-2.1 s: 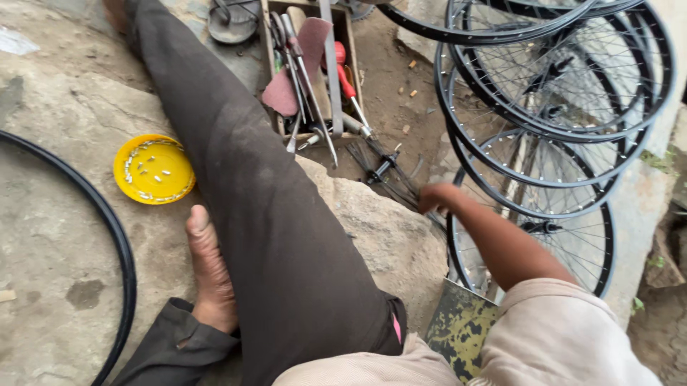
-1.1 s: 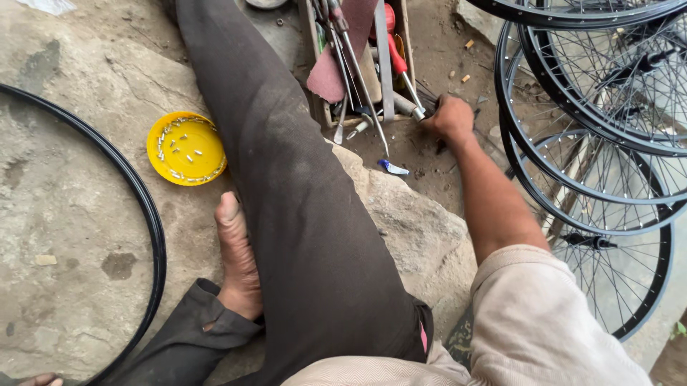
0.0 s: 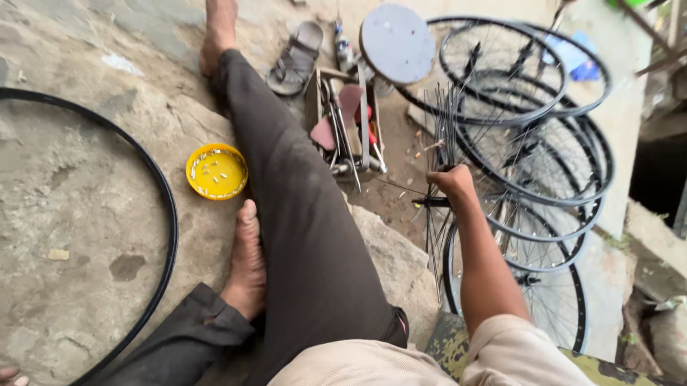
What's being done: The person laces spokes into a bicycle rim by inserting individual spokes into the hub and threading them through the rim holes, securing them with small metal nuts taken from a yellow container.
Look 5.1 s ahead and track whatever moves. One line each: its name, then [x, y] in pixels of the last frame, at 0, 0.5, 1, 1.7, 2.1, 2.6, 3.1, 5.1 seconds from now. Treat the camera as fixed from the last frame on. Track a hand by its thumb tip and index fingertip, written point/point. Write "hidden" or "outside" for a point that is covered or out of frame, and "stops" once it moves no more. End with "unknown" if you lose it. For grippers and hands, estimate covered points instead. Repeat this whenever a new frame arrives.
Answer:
black bicycle hub with spokes: [438, 200] [514, 60] [233, 148] [226, 237] [163, 343] [90, 385] [106, 360] outside
left hand: [244, 201]/[298, 198] [223, 232]/[262, 213] [2, 315]/[11, 293] unknown
right hand: [432, 175]/[438, 176] [509, 1]/outside [231, 97]/[249, 70] [219, 210]/[206, 175] [152, 317]/[113, 283] [47, 348]/[50, 315] [45, 348]/[31, 320] [57, 282]/[60, 276]

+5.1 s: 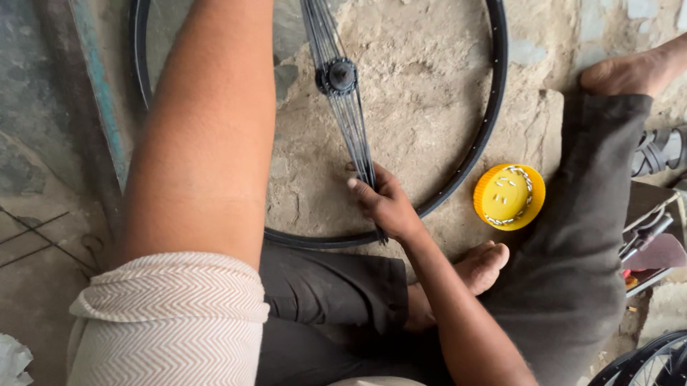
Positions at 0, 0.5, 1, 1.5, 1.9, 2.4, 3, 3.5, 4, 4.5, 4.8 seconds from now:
black bicycle hub with spokes: [338, 76] [354, 67] [343, 74] stops
right hand: [351, 183]/[346, 168] [360, 167]/[354, 161] [350, 173]/[347, 169] [354, 171]/[347, 170] [432, 139]/[442, 129] [429, 130]/[428, 126] [367, 164]/[374, 163] [354, 176]/[362, 170] [383, 163]/[391, 166] [368, 172]/[372, 162] [378, 163]/[385, 146]

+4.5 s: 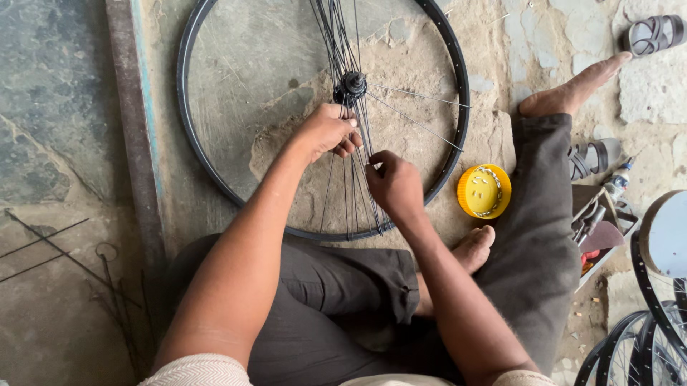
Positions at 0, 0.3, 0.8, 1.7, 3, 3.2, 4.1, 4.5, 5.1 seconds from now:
left hand: [354, 124]/[356, 127] [354, 123]/[360, 124] [357, 120]/[364, 116] [353, 118]/[356, 121] [365, 124]/[364, 123] [368, 124]/[367, 121] [371, 130]/[372, 130] [364, 127]/[365, 129] [334, 117]/[338, 125]
right hand: [370, 165]/[372, 159] [379, 155]/[383, 142] [372, 146]/[373, 147] [351, 168]/[356, 154] [396, 142]/[394, 143] [414, 118]/[413, 118] [359, 171]/[388, 130] [385, 160]/[385, 137] [374, 174]/[377, 145]

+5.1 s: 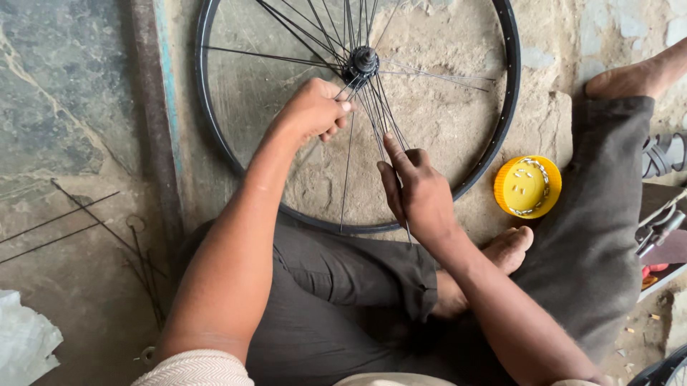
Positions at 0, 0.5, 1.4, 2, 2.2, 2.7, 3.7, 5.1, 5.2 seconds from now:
black bicycle hub with spokes: [361, 64] [363, 68] [355, 81] [369, 83] [359, 77] [361, 72] [357, 83] [346, 78] [343, 85]
bare black bicycle rim: [357, 66] [357, 66] [357, 66] [357, 66] [357, 66] [357, 66] [357, 66] [378, 98] [363, 138]
left hand: [348, 104]/[352, 112] [330, 91]/[340, 84] [349, 122]/[356, 130] [363, 104]/[366, 110] [364, 97]/[366, 103] [334, 120]/[330, 126] [367, 189]/[380, 184] [399, 169]/[404, 168] [397, 166]/[403, 165]
right hand: [382, 168]/[386, 136] [372, 176]/[378, 138] [438, 140]/[427, 118] [393, 181]/[390, 154] [396, 173]/[394, 147] [436, 136]/[424, 118] [430, 214]/[435, 231] [534, 165]/[519, 186] [554, 170]/[527, 192]

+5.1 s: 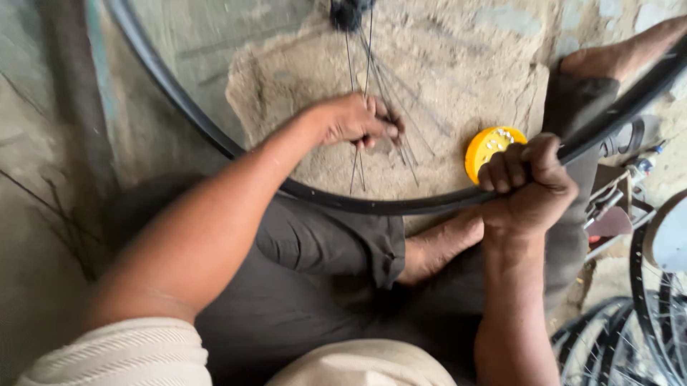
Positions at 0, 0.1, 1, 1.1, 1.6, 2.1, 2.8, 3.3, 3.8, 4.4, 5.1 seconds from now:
black bicycle hub with spokes: [349, 11] [344, 20] [349, 41] [348, 41] [349, 38] [352, 40] [360, 46] [360, 51] [384, 5] [370, 19] [373, 12]
bare black bicycle rim: [386, 43] [362, 89] [338, 176] [335, 176] [333, 184] [340, 175] [350, 142] [341, 94] [354, 39] [357, 14] [353, 15]
left hand: [396, 133]/[402, 132] [396, 129]/[402, 128] [396, 118]/[402, 116] [396, 116]/[403, 114] [401, 120]/[408, 118] [404, 134]/[408, 131] [397, 136]/[401, 134] [392, 138]/[398, 135] [425, 136]/[434, 151] [420, 119]/[434, 137] [423, 121]/[435, 139]
right hand: [552, 144]/[531, 165] [576, 151]/[539, 173] [581, 240]/[562, 229] [576, 241]/[562, 231] [556, 226]/[550, 227] [544, 192]/[536, 199] [526, 166]/[519, 178] [507, 121]/[501, 151] [536, 107]/[498, 117] [504, 170]/[507, 167] [498, 173]/[500, 168]

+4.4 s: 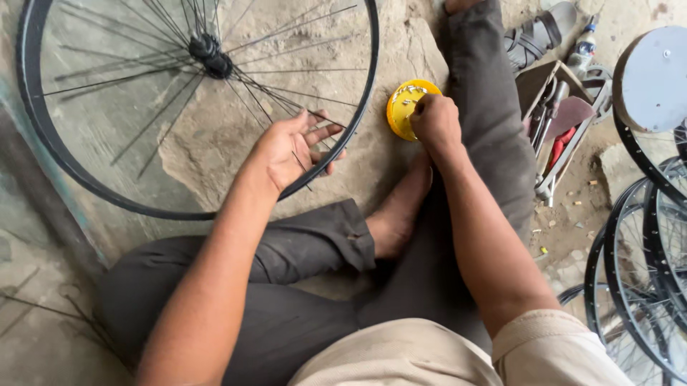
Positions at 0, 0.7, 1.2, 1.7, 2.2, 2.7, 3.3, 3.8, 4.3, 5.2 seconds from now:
black bicycle hub with spokes: [211, 57] [213, 50] [214, 50] [211, 49] [210, 50] [214, 47] [213, 45] [209, 47] [205, 47] [196, 49]
bare black bicycle rim: [198, 59] [196, 61] [197, 62] [187, 59] [188, 59] [197, 59] [198, 58] [194, 62] [185, 58] [177, 65]
small silver spoke nut: hidden hidden hidden hidden hidden hidden hidden hidden [354, 164] [315, 178]
left hand: [303, 108]/[325, 115] [309, 108]/[330, 116] [309, 108]/[330, 117] [309, 107]/[329, 116] [309, 106]/[329, 116] [312, 107]/[331, 116] [311, 107]/[331, 116] [315, 119]/[329, 121] [317, 125]/[329, 118] [309, 125]/[322, 120]
right hand: [415, 110]/[417, 106] [411, 115]/[412, 110] [370, 128]/[362, 125] [367, 134]/[358, 132] [361, 130]/[361, 128] [366, 122]/[363, 120] [365, 119]/[361, 124] [424, 116]/[424, 111] [359, 167]/[354, 164] [318, 179]/[316, 173]

